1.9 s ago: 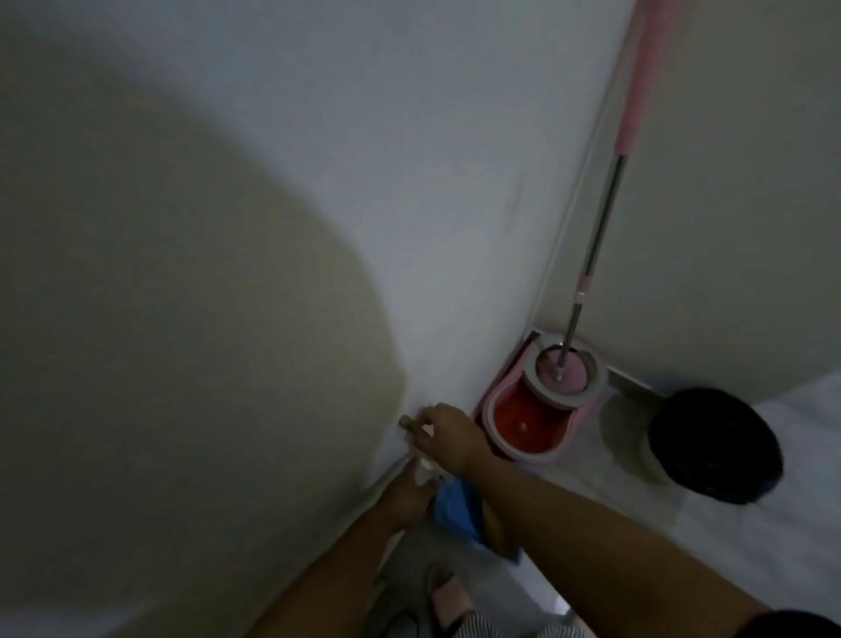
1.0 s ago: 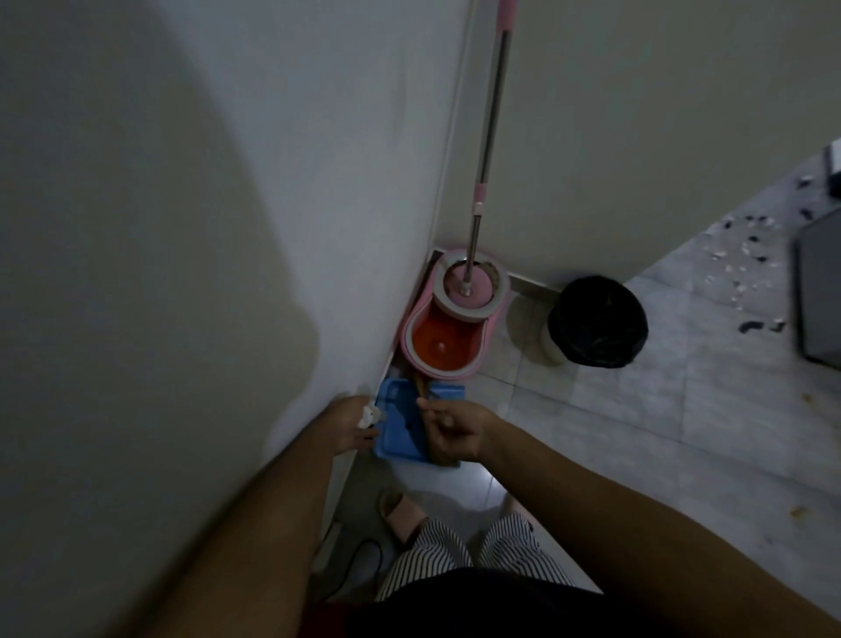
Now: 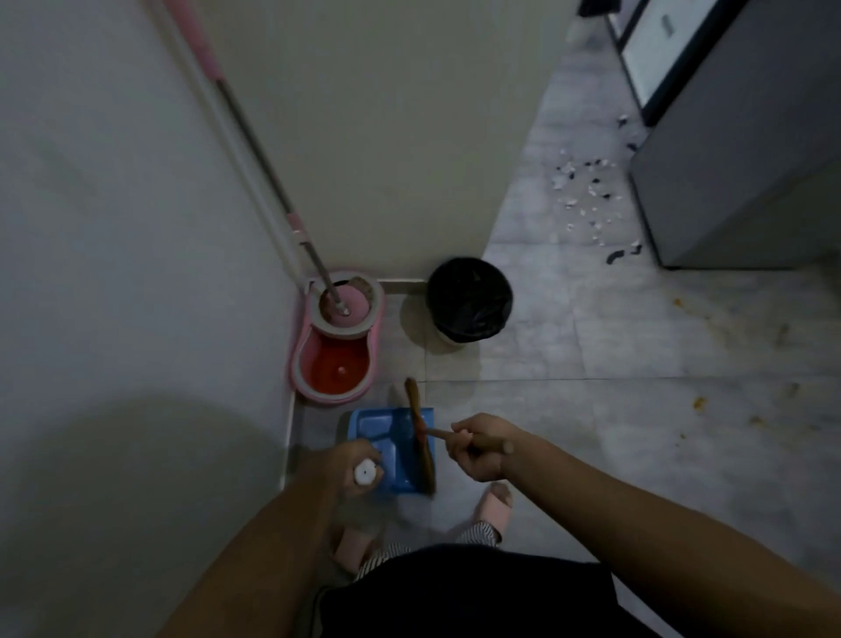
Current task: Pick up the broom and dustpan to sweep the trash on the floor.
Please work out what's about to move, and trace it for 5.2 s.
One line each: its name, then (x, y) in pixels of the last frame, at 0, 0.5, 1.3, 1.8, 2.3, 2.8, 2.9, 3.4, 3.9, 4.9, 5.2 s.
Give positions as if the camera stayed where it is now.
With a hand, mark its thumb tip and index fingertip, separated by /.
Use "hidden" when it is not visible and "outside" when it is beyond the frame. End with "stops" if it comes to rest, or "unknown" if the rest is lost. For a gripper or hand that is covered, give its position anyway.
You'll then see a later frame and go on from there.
straw broom with wooden handle: (426, 431) (654, 379) (822, 203) (811, 134) (759, 134) (731, 157) (735, 151) (727, 156) (726, 141) (695, 151) (674, 143)
blue long-handled dustpan: (389, 449) (558, 415) (698, 252) (690, 191) (683, 164) (683, 164) (683, 163) (664, 157) (653, 148) (626, 145) (624, 144)
left hand: (382, 462)/(382, 460) (533, 407)/(533, 409) (677, 248)/(681, 250) (669, 190)/(671, 191) (666, 162)/(659, 169) (648, 153)/(649, 162) (647, 151)/(649, 159) (628, 147)/(633, 154) (616, 135)/(622, 141) (595, 133)/(600, 138) (592, 133)/(599, 134)
right hand: (458, 431)/(451, 435) (686, 387)/(692, 392) outside (834, 167)/outside (767, 151)/(761, 150) (730, 183)/(732, 175) (734, 177)/(739, 167) (722, 180)/(729, 170) (732, 170)/(741, 158) (705, 172)/(710, 159) (702, 169)/(702, 155)

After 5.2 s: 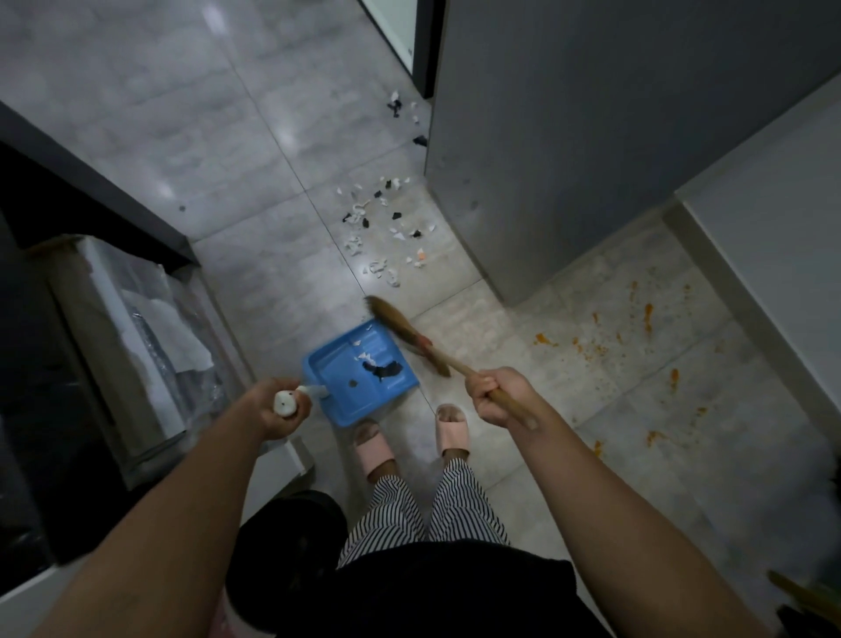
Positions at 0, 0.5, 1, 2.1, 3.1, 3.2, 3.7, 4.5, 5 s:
straw broom with wooden handle: (428, 347) (441, 360) (414, 298) (413, 238) (411, 229) (411, 244) (358, 311) (333, 294) (359, 192)
blue long-handled dustpan: (359, 374) (343, 388) (329, 381) (320, 316) (325, 306) (318, 318) (290, 363) (271, 353) (283, 271)
left hand: (301, 384)/(309, 395) (276, 401)/(287, 414) (261, 399)/(273, 409) (253, 344)/(265, 351) (251, 336)/(266, 343) (243, 351)/(257, 356) (230, 382)/(236, 386) (205, 389)/(210, 390) (226, 291)/(233, 288)
right hand: (482, 378)/(472, 372) (475, 386)/(468, 381) (440, 328)/(432, 323) (448, 266)/(437, 252) (460, 258)/(457, 253) (449, 273)/(446, 268) (427, 335)/(422, 338) (403, 290)/(400, 290) (401, 217)/(393, 209)

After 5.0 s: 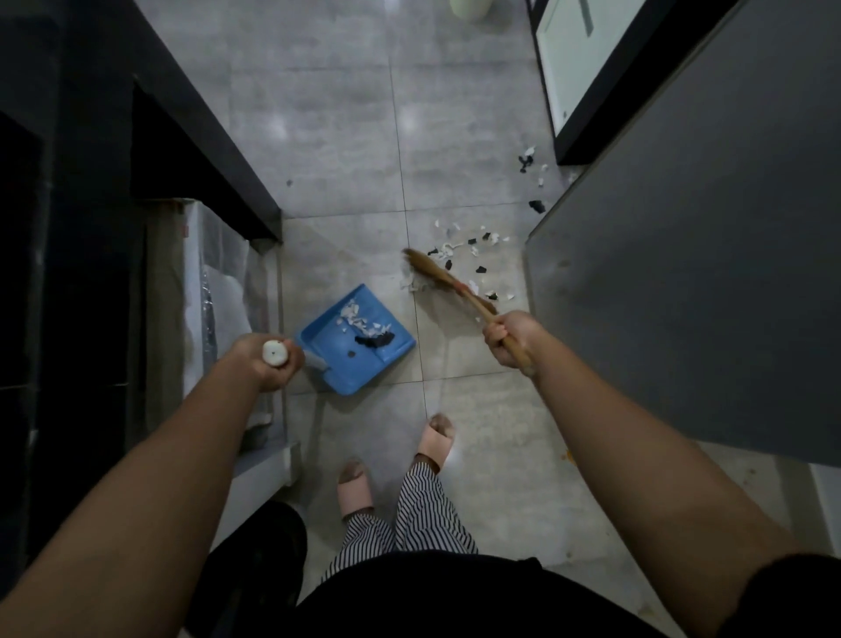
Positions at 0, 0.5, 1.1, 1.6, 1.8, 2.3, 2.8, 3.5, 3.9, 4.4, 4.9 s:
straw broom with wooden handle: (463, 291) (461, 287) (512, 331) (477, 328) (496, 299) (401, 217) (354, 267) (413, 253) (407, 250) (417, 313) (399, 402)
blue long-handled dustpan: (355, 341) (376, 329) (408, 346) (413, 333) (404, 322) (318, 314) (310, 278) (306, 291) (309, 311) (323, 424) (346, 502)
black and white paper scraps: (467, 255) (467, 255) (420, 336) (415, 330) (405, 320) (319, 312) (314, 280) (305, 292) (308, 311) (323, 424) (345, 503)
left hand: (293, 340)/(301, 344) (314, 330)/(324, 330) (352, 345)/(360, 352) (364, 327)/(369, 333) (343, 332)/(353, 338) (255, 339)/(263, 341) (266, 299)/(273, 300) (246, 302)/(258, 314) (234, 342)/(248, 347) (244, 480)/(262, 486) (279, 554)/(279, 557)
right hand: (493, 331)/(489, 324) (521, 334)/(522, 337) (539, 359)/(535, 348) (544, 371)/(545, 370) (552, 339)/(552, 339) (438, 252)/(431, 251) (434, 297)/(430, 300) (458, 289)/(453, 284) (457, 291)/(450, 289) (469, 336)/(466, 343) (449, 419)/(436, 420)

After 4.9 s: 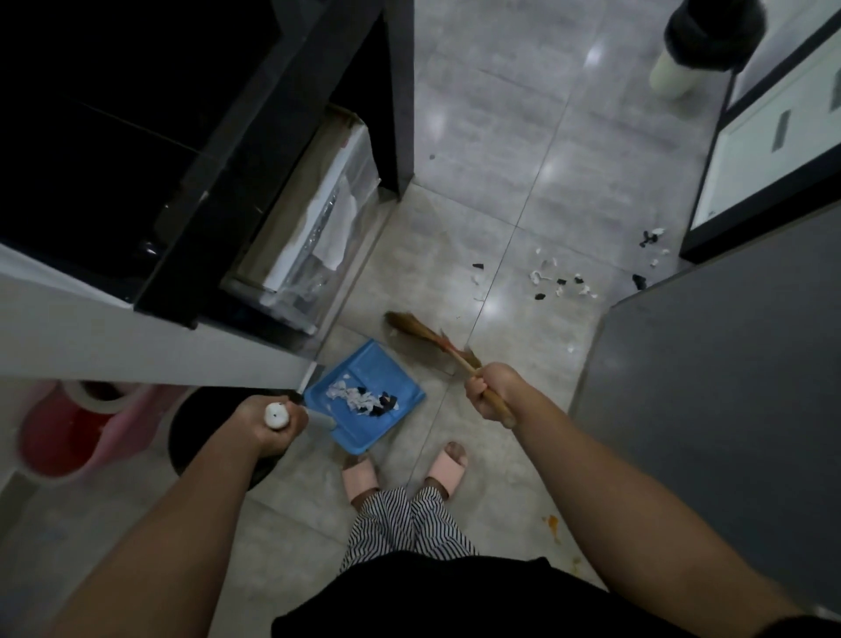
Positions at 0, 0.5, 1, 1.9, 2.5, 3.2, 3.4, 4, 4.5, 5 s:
straw broom with wooden handle: (448, 346) (490, 344) (579, 307) (500, 244) (538, 268) (619, 314) (605, 321) (655, 280) (648, 260) (621, 255)
blue long-handled dustpan: (364, 397) (373, 370) (416, 330) (444, 228) (445, 227) (491, 235) (516, 237) (547, 232) (550, 228) (565, 226)
black and white paper scraps: (363, 397) (372, 371) (416, 331) (443, 228) (445, 227) (490, 234) (514, 237) (545, 232) (549, 228) (563, 227)
left hand: (295, 403)/(295, 403) (311, 377)/(312, 377) (342, 329)/(350, 335) (401, 212)/(406, 219) (391, 205)/(396, 215) (442, 200)/(446, 209) (467, 200)/(473, 209) (505, 197)/(511, 199) (501, 190)/(507, 200) (519, 198)/(526, 197)
right hand: (481, 383)/(471, 376) (553, 386)/(554, 390) (608, 347)/(601, 336) (532, 290)/(530, 278) (553, 316)/(555, 303) (626, 358)/(631, 342) (604, 348)/(611, 329) (680, 331)/(686, 315) (646, 286)/(648, 273) (639, 321)/(641, 311)

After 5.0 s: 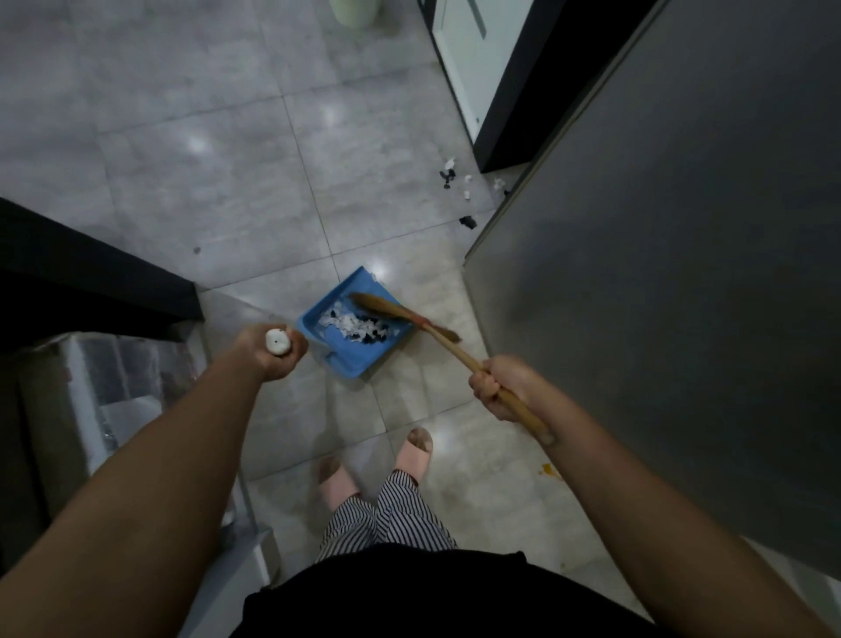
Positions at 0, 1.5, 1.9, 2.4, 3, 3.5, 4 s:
straw broom with wooden handle: (423, 324) (398, 298) (276, 318) (381, 289) (425, 145) (516, 60) (553, 71)
blue long-handled dustpan: (356, 324) (228, 302) (222, 311) (225, 290) (280, 172) (347, 100) (382, 92)
black and white paper scraps: (355, 325) (230, 301) (225, 311) (227, 290) (281, 173) (348, 101) (383, 92)
left hand: (290, 334)/(295, 333) (128, 297)/(137, 311) (139, 298)/(147, 314) (126, 283)/(122, 291) (186, 156)/(198, 173) (277, 85)/(289, 103) (317, 73)/(327, 87)
right hand: (483, 374)/(477, 374) (432, 340)/(417, 331) (358, 357)/(343, 358) (440, 334)/(428, 330) (453, 196)/(443, 176) (529, 91)/(519, 73) (506, 109)/(527, 96)

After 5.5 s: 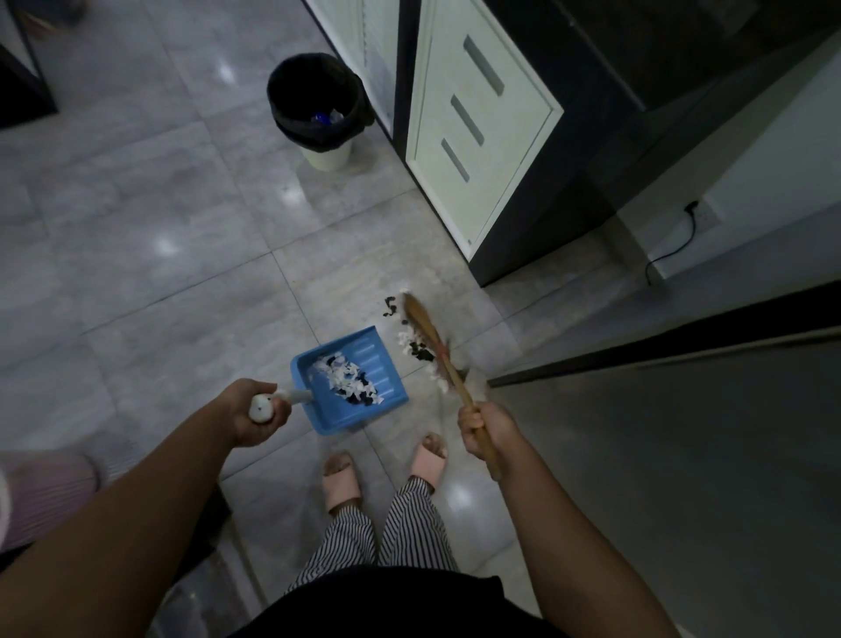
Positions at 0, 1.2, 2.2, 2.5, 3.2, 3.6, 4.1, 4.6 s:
straw broom with wooden handle: (443, 354) (445, 367) (451, 454) (449, 468) (415, 546) (504, 530) (404, 571) (511, 595)
blue long-handled dustpan: (348, 381) (306, 425) (343, 460) (347, 491) (342, 527) (334, 534) (321, 549) (341, 558)
black and white paper scraps: (348, 379) (306, 424) (352, 460) (356, 490) (347, 524) (342, 531) (327, 546) (349, 555)
left hand: (278, 390)/(289, 408) (228, 437)/(243, 453) (278, 467)/(289, 480) (280, 493)/(292, 505) (268, 527)/(277, 540) (224, 554)/(244, 573) (228, 567)/(244, 584) (253, 555)/(265, 574)
right hand: (470, 409)/(472, 409) (498, 432)/(494, 443) (483, 519)/(476, 523) (508, 560)/(502, 572) (501, 615)/(499, 636) (545, 599)/(544, 612) outside outside

